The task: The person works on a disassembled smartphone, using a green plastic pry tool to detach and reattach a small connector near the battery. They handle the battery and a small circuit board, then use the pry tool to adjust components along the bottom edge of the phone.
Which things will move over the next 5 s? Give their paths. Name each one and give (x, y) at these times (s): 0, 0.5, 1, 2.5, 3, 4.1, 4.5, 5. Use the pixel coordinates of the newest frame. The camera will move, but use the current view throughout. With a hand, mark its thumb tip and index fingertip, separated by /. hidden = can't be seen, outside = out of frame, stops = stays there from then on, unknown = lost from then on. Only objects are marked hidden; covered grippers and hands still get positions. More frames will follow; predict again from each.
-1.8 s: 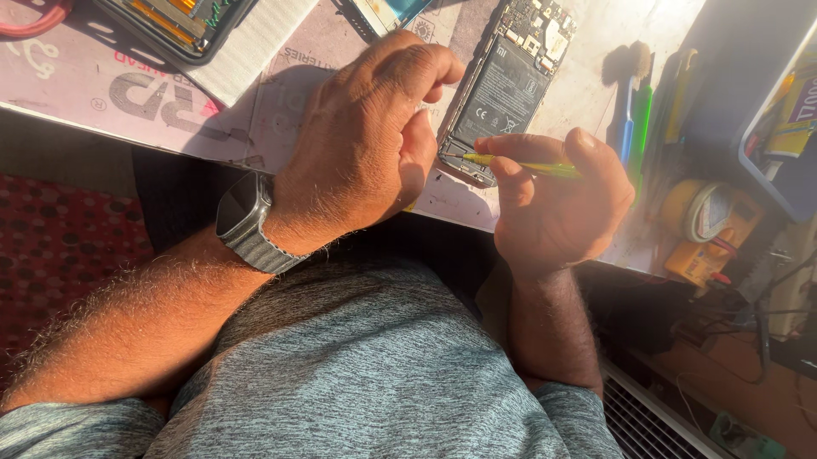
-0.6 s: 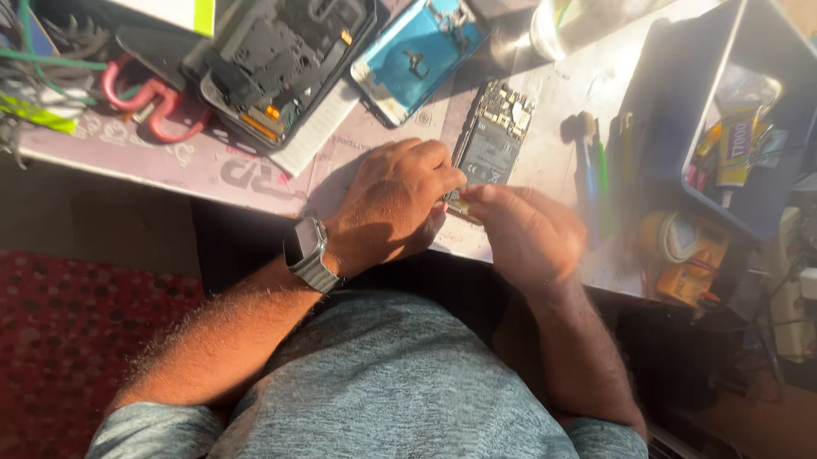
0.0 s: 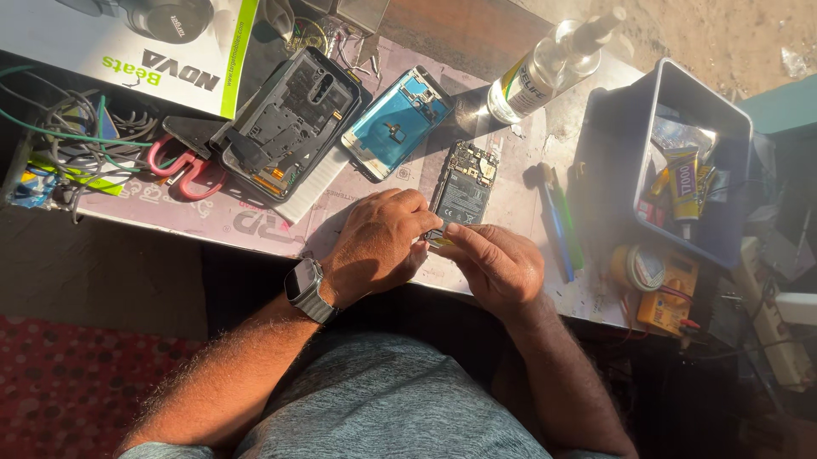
green precision screwdriver: (444, 241) (454, 241) (447, 235) (444, 229) (444, 228) (442, 226) (453, 222) (480, 185)
left hand: (426, 244)/(437, 225) (428, 246)/(433, 226) (432, 243)/(432, 222) (424, 240)/(415, 231) (429, 236)/(429, 222) (411, 226)/(421, 219) (412, 222)/(415, 218) (414, 239)/(421, 224)
right hand: (439, 247)/(449, 220) (439, 243)/(452, 210) (449, 236)/(452, 210) (454, 226)/(450, 198) (452, 228)/(450, 204) (438, 214)/(450, 204) (455, 212)/(475, 202) (489, 174)/(523, 151)

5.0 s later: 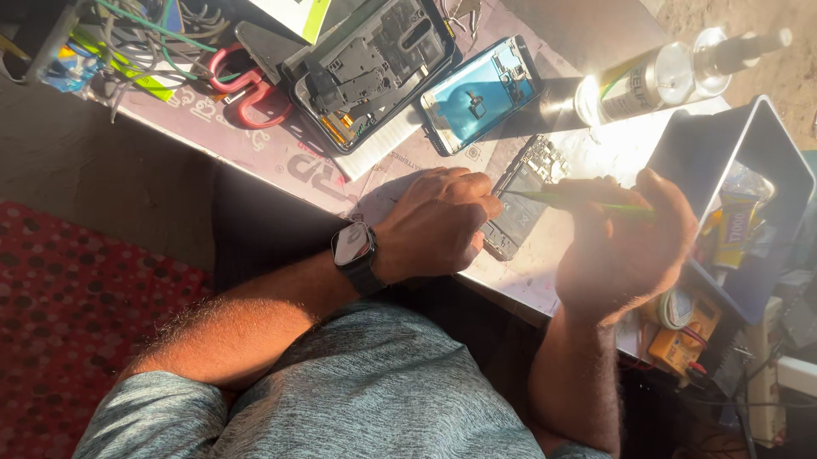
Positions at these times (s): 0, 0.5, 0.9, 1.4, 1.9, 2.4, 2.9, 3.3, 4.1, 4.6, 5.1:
green precision screwdriver: (581, 203) (536, 153) (548, 121) (542, 122) (606, 137) (498, 146) (482, 135) (564, 176) (554, 212) (562, 239) (547, 239)
left hand: (476, 232)/(489, 218) (478, 235)/(481, 225) (484, 247)/(474, 245) (484, 251)/(471, 244) (484, 252)/(467, 248) (476, 268)/(458, 256) (482, 254)/(461, 249) (468, 199)/(460, 181) (490, 212)/(488, 203) (487, 220)/(476, 210) (483, 228)/(476, 216)
right hand: (594, 195)/(648, 184) (555, 136)/(600, 113) (558, 115)/(597, 88) (558, 115)/(586, 93) (621, 131)/(653, 107) (508, 139)/(511, 134) (487, 132)/(498, 122) (593, 166)/(608, 160) (574, 214)/(596, 195) (572, 234)/(628, 227) (547, 234)/(601, 226)

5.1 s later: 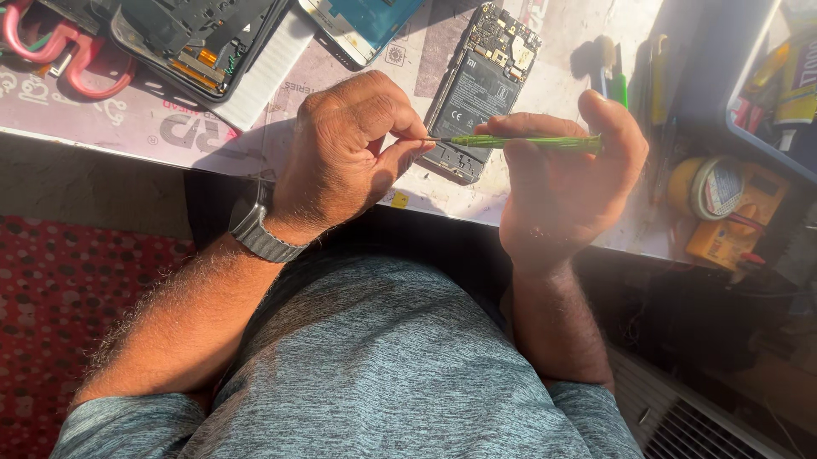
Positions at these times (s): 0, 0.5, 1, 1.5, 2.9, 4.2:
green precision screwdriver: (517, 142) (515, 145) (543, 142) (532, 168) stops
left hand: (437, 149)/(419, 136) (440, 149)/(420, 139) (437, 157)/(430, 123) (419, 149)/(422, 134) (414, 113)/(424, 99) (414, 123)/(423, 110)
right hand: (518, 135)/(587, 104) (516, 138)/(587, 107) (550, 136)/(612, 112) (541, 174)/(606, 143) stops

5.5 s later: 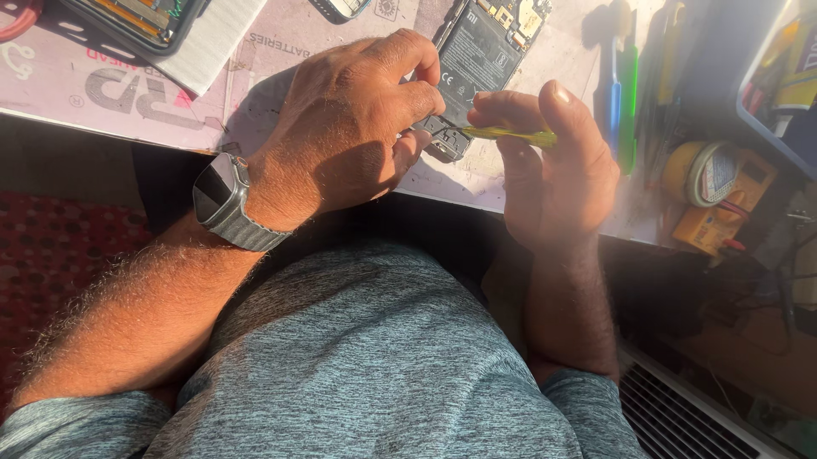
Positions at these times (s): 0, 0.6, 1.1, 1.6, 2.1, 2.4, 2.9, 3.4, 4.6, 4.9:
right hand: (504, 128)/(550, 82) (494, 129)/(529, 92) (489, 128)/(518, 89) (500, 123)/(517, 94) (498, 122)/(535, 92) (500, 125)/(538, 91) (510, 120)/(543, 87) (491, 120)/(528, 92) (502, 118)/(535, 87) (496, 120)/(527, 80)

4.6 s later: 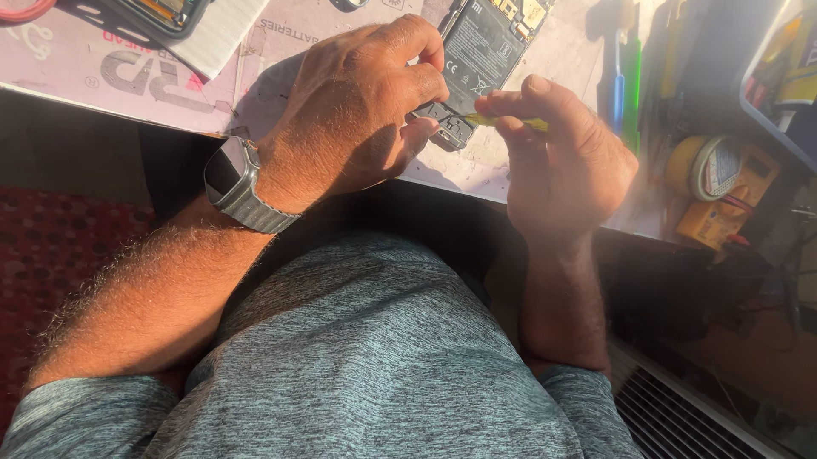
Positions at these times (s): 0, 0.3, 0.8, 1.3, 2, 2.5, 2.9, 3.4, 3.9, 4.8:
right hand: (504, 110)/(536, 77) (499, 112)/(528, 70) (497, 111)/(530, 77) (489, 117)/(514, 79) (487, 113)/(511, 78) (487, 118)/(518, 88) (494, 113)/(536, 81) (490, 120)/(527, 76) (486, 124)/(520, 92) (488, 121)/(522, 86)

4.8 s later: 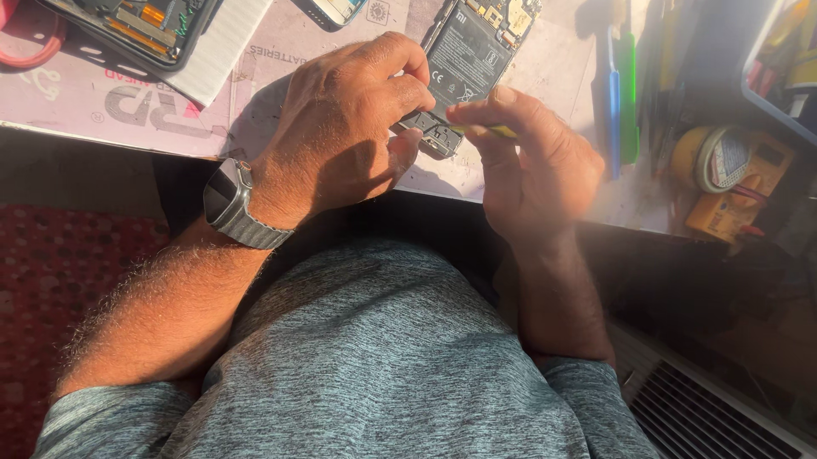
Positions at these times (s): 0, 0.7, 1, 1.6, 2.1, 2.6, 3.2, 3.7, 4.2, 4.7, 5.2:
green precision screwdriver: (477, 128) (550, 141) (572, 150) (596, 113) (596, 113) (596, 113) (596, 113) (596, 113) hidden hidden hidden
opened smartphone with exposed battery: (467, 62) (453, 62) (458, 66) (449, 59) (455, 57) (442, 76) (463, 61) (462, 82) (458, 106) (455, 97) (456, 104)
left hand: (415, 138)/(419, 110) (407, 134)/(407, 98) (428, 122)/(401, 58) (433, 130)/(393, 52) (452, 112)/(410, 35) (457, 75)/(442, 63) (439, 91)/(457, 63) (436, 104)/(438, 94) (450, 118)/(432, 96) (450, 118)/(433, 82) (448, 105)/(421, 88)
right hand: (469, 123)/(498, 87) (559, 164)/(582, 171) (559, 165)/(563, 171) (546, 149)/(560, 129) (527, 165)/(556, 144) (557, 168)/(573, 163) (492, 103)/(491, 86) (502, 92)/(487, 93) (578, 16)/(582, 18) (493, 99)/(529, 45) (542, 73)/(554, 39)

